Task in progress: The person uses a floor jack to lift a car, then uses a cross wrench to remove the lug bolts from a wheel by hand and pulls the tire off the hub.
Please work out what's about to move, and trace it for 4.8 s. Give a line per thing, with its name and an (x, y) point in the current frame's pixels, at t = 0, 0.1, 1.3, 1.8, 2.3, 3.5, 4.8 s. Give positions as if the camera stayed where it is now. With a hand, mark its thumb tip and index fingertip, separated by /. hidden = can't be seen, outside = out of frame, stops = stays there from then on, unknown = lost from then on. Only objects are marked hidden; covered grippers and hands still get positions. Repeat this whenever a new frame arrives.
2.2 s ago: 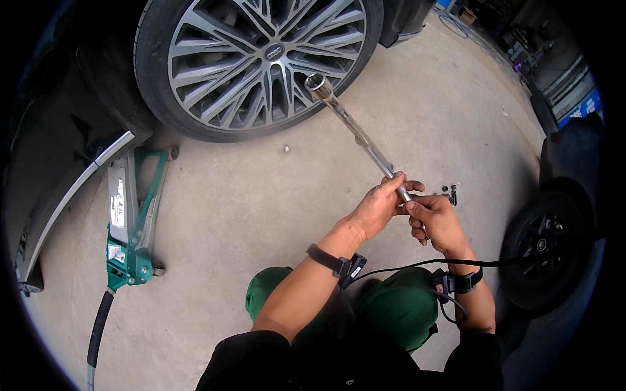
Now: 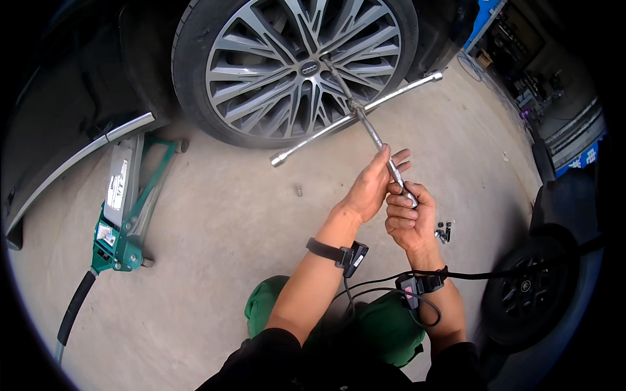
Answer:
chrome cross lug wrench: (358, 111) (363, 111) (362, 112) (360, 111) (362, 112) (373, 184) (332, 144)
left hand: (383, 143)/(405, 152) (389, 145)/(410, 153) (392, 144)/(406, 153) (388, 146)/(403, 156) (381, 141)/(402, 154) (404, 205)/(410, 221) (363, 171)/(373, 183)
right hand: (409, 184)/(402, 193) (410, 186)/(404, 194) (406, 185)/(409, 194) (406, 188)/(400, 191) (397, 186)/(403, 187) (410, 240)/(407, 243) (375, 203)/(372, 216)

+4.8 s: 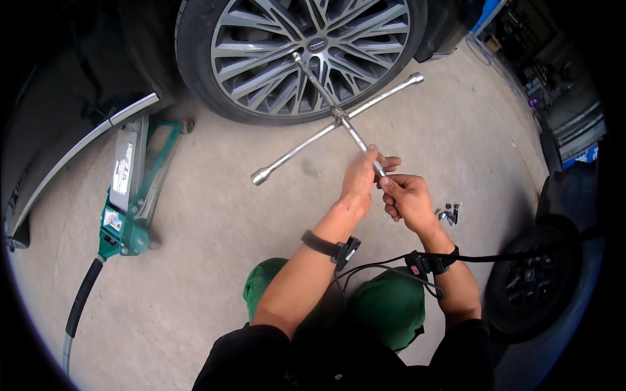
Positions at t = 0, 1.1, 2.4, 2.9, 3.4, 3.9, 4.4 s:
chrome cross lug wrench: (340, 117) (328, 100) (336, 104) (331, 100) (332, 101) (333, 101) (328, 107)
left hand: (372, 145)/(382, 158) (364, 130)/(371, 136) (369, 131)/(379, 148) (359, 128)/(373, 147) (347, 131)/(376, 149) (344, 133)/(375, 151) (341, 132)/(369, 148)
right hand: (384, 178)/(380, 191) (365, 169)/(372, 161) (371, 186)/(375, 178) (364, 192)/(365, 189) (360, 189)/(360, 192) (370, 182)/(363, 195) (362, 188)/(359, 191)

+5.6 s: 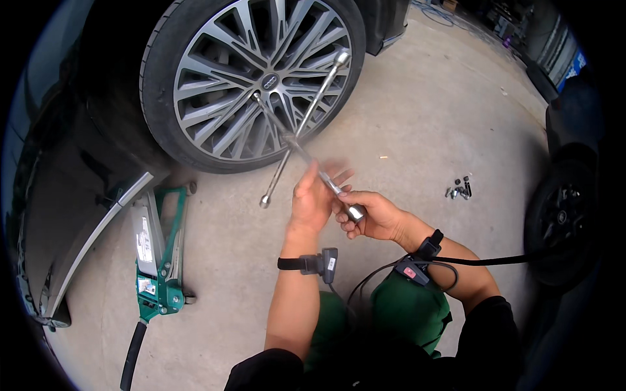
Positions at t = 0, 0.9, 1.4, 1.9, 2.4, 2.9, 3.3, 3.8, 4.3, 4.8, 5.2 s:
chrome cross lug wrench: (291, 142) (330, 153) (376, 218) (395, 228) (399, 228) (407, 228) (407, 228) (407, 228) (402, 231) (449, 237) (453, 224)
handful of silver lug bolts: (311, 195) (311, 195) (311, 195) (314, 199) (316, 200) (344, 196) (434, 240) (453, 198) stops
left hand: (310, 160)/(338, 164) (367, 185)/(376, 193) (377, 237)/(358, 248) (322, 212)/(301, 190) (314, 209)/(312, 198) (348, 209)/(345, 200) (421, 236)/(426, 220) (398, 246)/(391, 226) (390, 270)/(384, 250) (387, 270)/(378, 258) (383, 273)/(378, 262)
right hand: (343, 192)/(340, 209) (381, 192)/(386, 204) (416, 245)/(420, 253) (421, 267)/(422, 263) (432, 270)/(429, 269) (426, 239)/(416, 242) (438, 226)/(435, 229) (429, 237)/(432, 235) (409, 267)/(413, 268) (448, 271)/(450, 276) (457, 229)/(461, 226)

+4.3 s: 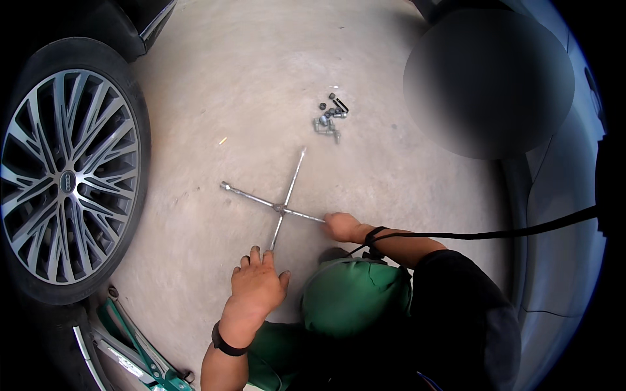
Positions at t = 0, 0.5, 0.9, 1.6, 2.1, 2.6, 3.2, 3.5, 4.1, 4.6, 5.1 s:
chrome cross lug wrench: (283, 209) (347, 172) (343, 156) stops
tire with silver alloy rim: (68, 180) (68, 180) (68, 180) (68, 180) (68, 180) (68, 180) (68, 180) (82, 196) (113, 257) (124, 269) (127, 283)
left hand: (285, 276)/(268, 256) (286, 273)/(270, 263) (288, 273)/(277, 262) (235, 306)/(217, 300) (190, 322)/(196, 318) unknown
right hand: (325, 227)/(331, 223) (373, 199)/(379, 200) (352, 154)/(355, 148) unknown

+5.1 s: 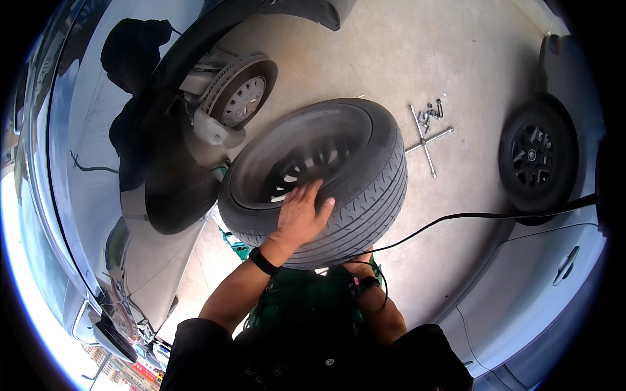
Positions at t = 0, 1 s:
tire with silver alloy rim: (313, 183) (385, 87)
left hand: (327, 206)/(314, 183) (355, 87)/(320, 47)
right hand: (364, 234)/(349, 228) (450, 86)/(438, 97)

